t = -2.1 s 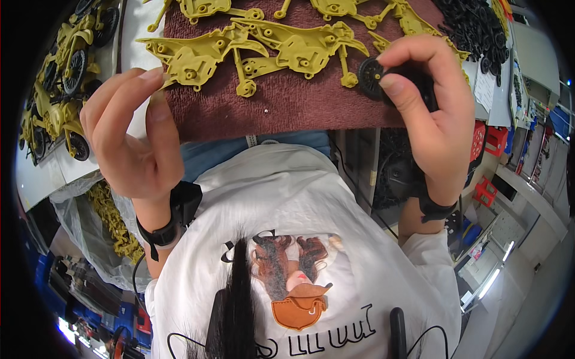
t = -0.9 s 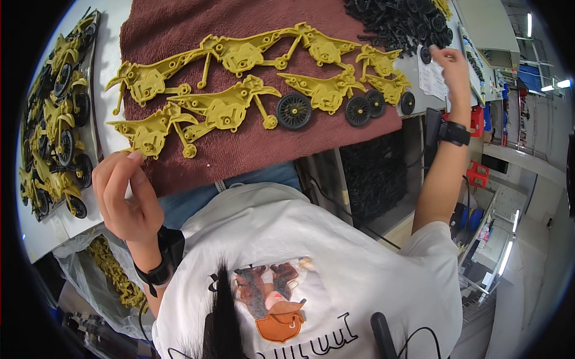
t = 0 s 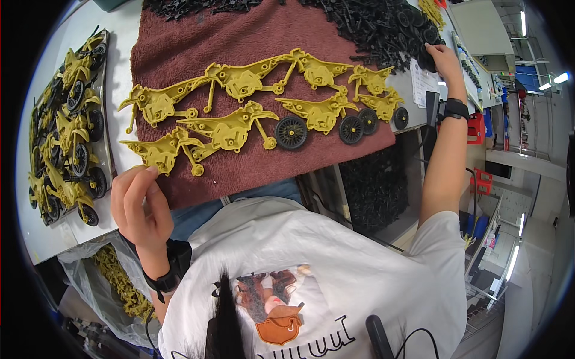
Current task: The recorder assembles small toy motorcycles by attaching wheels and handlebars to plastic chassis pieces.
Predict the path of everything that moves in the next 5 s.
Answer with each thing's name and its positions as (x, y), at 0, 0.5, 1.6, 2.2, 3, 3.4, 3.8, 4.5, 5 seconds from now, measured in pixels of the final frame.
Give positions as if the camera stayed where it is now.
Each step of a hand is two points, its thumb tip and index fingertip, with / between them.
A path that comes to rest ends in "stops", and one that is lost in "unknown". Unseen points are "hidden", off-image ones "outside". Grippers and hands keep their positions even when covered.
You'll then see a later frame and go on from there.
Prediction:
yellow chassis half with axle pins: (230, 129) (230, 129) (230, 129) (230, 129) (219, 132) (211, 121) (208, 126) stops
yellow chassis half with axle pins: (162, 151) (162, 151) (167, 153) (161, 156) (164, 157) (158, 157) stops
black spoked wheel: hidden hidden (280, 139) (268, 145) hidden hidden hidden hidden hidden
black spoked wheel: hidden hidden hidden (293, 145) (233, 146) (202, 154) (205, 152) (206, 152) (201, 154)
left hand: (147, 180)/(147, 168) (151, 185)/(150, 168) (184, 169)/(171, 134) (168, 167)/(159, 138) (167, 169)/(160, 142) (160, 169)/(149, 142) (161, 167)/(150, 144) (161, 169)/(145, 150) (164, 166)/(146, 144)
right hand: (426, 43)/(429, 50) (489, 66)/(476, 60) (281, 161)/(276, 120) (273, 167)/(272, 126) (234, 162)/(215, 124) (211, 179)/(196, 135) (216, 176)/(212, 148) (222, 170)/(209, 148) (223, 178)/(200, 151)

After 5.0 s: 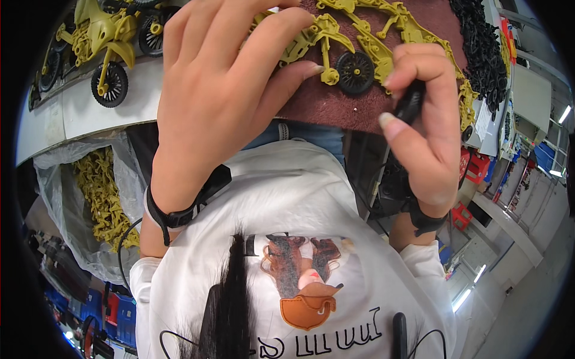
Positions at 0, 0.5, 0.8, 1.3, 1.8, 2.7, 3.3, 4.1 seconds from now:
yellow chassis half with axle pins: (298, 43) (284, 38) (284, 38) (284, 38) (280, 34) (275, 28) (298, 33) (298, 33)
black spoked wheel: (409, 103) (369, 73) (337, 81) stops
black spoked wheel: hidden (414, 91) (415, 89) (417, 85) (245, 38) (233, 45) stops
left hand: (293, 59)/(303, 17) (203, 82)/(208, 62) (204, 89)/(211, 72) (209, 93)/(217, 75) (213, 93)/(217, 78) (218, 78)/(228, 64) outside unknown
right hand: (383, 113)/(393, 74) (350, 77)/(373, 45) (323, 93)/(335, 58) (390, 92)/(405, 36) (266, 31)/outside (272, 46)/(240, 16) (514, 97)/(516, 85) (463, 40)/(473, 36)

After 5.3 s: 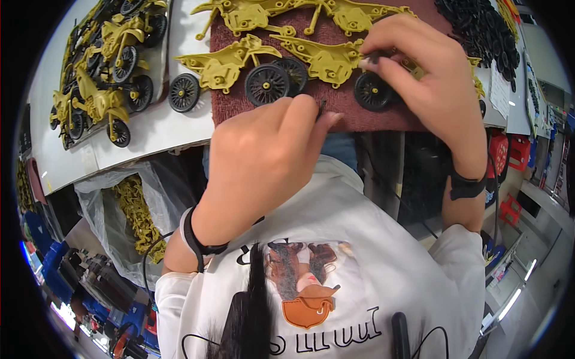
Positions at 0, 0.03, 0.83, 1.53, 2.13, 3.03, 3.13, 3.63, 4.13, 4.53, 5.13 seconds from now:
yellow chassis half with axle pins: (330, 61) (330, 61) (330, 67) (329, 67) (336, 63) (338, 67) (339, 68) (340, 70) (335, 69) (337, 69) (389, 58)
yellow chassis cover half: (352, 16) (352, 16) (352, 16) (354, 15) (356, 15) (369, 80) (355, 66) (335, 64) (333, 65) (335, 67) (386, 55)
black spoked wheel: (374, 91) (374, 91) (374, 91) (374, 91) (374, 91) (372, 95) (372, 95) (371, 98) (367, 97) (376, 93) (392, 82)
black spoked wheel: (291, 75) (291, 75) (291, 75) (291, 75) (291, 75) hidden hidden hidden hidden hidden (333, 60)
black toy handlebar: (376, 57) (373, 59) (392, 41) (377, 39) (365, 38) (353, 39) (352, 39) (345, 39) (351, 38) (361, 37) (422, 30)
left hand: (323, 117)/(302, 123) (325, 115)/(304, 121) (332, 105)/(317, 115) (330, 102)/(317, 117) (338, 104)/(320, 114) (293, 85)/(330, 26) (296, 82)/(322, 26) (300, 83)/(313, 32) (313, 74)/(318, 32) (309, 83)/(327, 38) (277, 82)/(295, 21)
right hand: (381, 63)/(373, 49) (381, 64)/(372, 50) (386, 54)/(386, 34) (358, 50)/(367, 37) (360, 25)/(377, 4) (395, 141)/(368, 64) (380, 107)/(364, 47) (349, 68)/(357, 41) (362, 67)/(366, 46) (352, 68)/(388, 37) (406, 62)/(439, 15)

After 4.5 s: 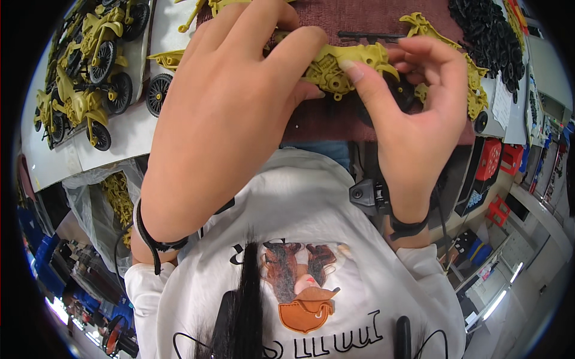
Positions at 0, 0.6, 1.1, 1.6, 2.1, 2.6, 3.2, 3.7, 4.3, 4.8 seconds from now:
yellow chassis half with axle pins: (340, 70) (399, 62) (379, 74) (380, 118) (362, 95) (442, 98) (374, 117) hidden hidden hidden
yellow chassis half with axle pins: (169, 60) (169, 60) (169, 60) (169, 60) (169, 60) (169, 60) (169, 60) (169, 60) (207, 78) (303, 69)
yellow chassis cover half: (337, 68) (398, 61) (378, 86) (379, 132) (360, 108) (444, 111) (379, 134) hidden hidden hidden
black spoked wheel: (382, 103) (399, 92) hidden hidden hidden (355, 110) hidden hidden hidden hidden
black spoked wheel: hidden (337, 62) (278, 73) (268, 122) (382, 66) (461, 42) (328, 77) hidden hidden hidden
black spoked wheel: (279, 80) (279, 80) (279, 80) (279, 80) (279, 80) (279, 80) (279, 80) (279, 80) (316, 96) (342, 110)
black spoked wheel: (159, 95) (159, 95) (159, 95) (159, 95) (159, 95) (159, 95) (159, 95) (159, 95) (159, 95) (247, 81)
black toy handlebar: (370, 36) (439, 37) (459, 83) (463, 128) (445, 122) hidden hidden hidden hidden hidden
small black kickstand: hidden hidden hidden hidden hidden (374, 79) (275, 136) hidden hidden hidden
left hand: (307, 86)/(332, 36) (269, 80)/(295, 13) (359, 108)/(338, 31) (382, 181)/(335, 72) (344, 128)/(337, 44) (349, 140)/(347, 68) (321, 170)/(316, 85) unknown
right hand: (356, 70)/(400, 39) (420, 72)/(461, 24) (420, 122)/(448, 43) (400, 205)/(442, 95) (387, 152)/(434, 86) (403, 143)/(415, 62) (320, 184)/(352, 55) (347, 139)/(378, 40) (254, 92)/(232, 42) (336, 87)/(335, 54)

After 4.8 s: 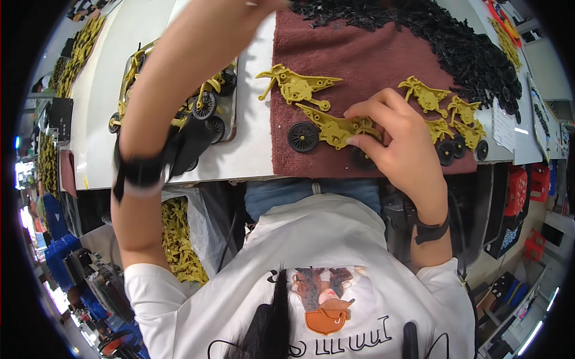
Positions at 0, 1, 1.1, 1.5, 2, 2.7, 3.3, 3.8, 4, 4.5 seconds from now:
black toy handlebar: hidden hidden hidden (472, 61) (392, 98) (367, 112) (353, 101) (352, 105) (355, 108) (351, 104)
small black kickstand: hidden hidden hidden hidden (323, 155) (338, 145) hidden hidden hidden hidden
left hand: (273, 6)/outside (314, 25)/(318, 18) (311, 24)/(316, 17) (304, 20)/(295, 19) (319, 153)/(312, 157) (335, 153)/(324, 154) (336, 153)/(325, 159) (336, 155)/(325, 161) (339, 157)/(325, 161) (341, 167)/(327, 164)
right hand: (357, 141)/(355, 120) (443, 61)/(447, 48) (445, 60)/(448, 47) (471, 66)/(469, 62) (386, 112)/(388, 101) (370, 124)/(366, 106) (359, 115)/(361, 101) (364, 113)/(372, 92) (363, 117)/(373, 93) (297, 92)/(286, 54)

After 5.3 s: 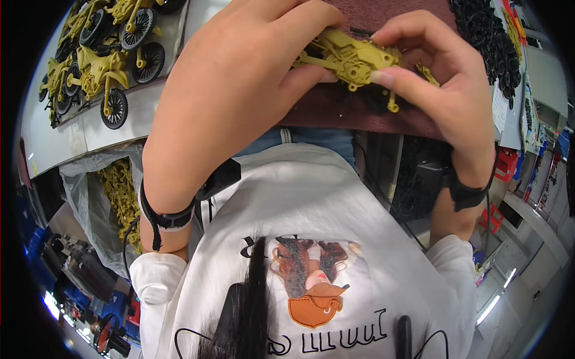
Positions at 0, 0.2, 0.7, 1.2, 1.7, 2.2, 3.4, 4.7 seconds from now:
yellow chassis half with axle pins: (346, 59) (349, 60) (347, 61) (344, 61) (344, 60) (344, 61) (374, 87) (415, 100)
yellow chassis cover half: (355, 58) (348, 55) (346, 58) (342, 59) (342, 57) (341, 60) (376, 99) (415, 110)
black toy handlebar: (364, 32) (365, 32) (371, 33) (366, 32) (366, 30) (368, 31) (432, 91) hidden
small black kickstand: hidden hidden (342, 93) (343, 96) (344, 95) (342, 96) hidden (320, 96)
left hand: (311, 73)/(330, 15) (315, 70)/(326, 16) (322, 76)/(331, 26) (318, 73)/(330, 32) (317, 74)/(327, 34) (311, 73)/(322, 27) (346, 107)/(316, 47) (329, 114)/(317, 63)
right hand: (385, 73)/(379, 37) (377, 71)/(377, 38) (370, 70)/(374, 54) (371, 62)/(383, 49) (366, 60)/(379, 52) (363, 59)/(385, 43) (389, 135)/(415, 66) (350, 120)/(368, 77)

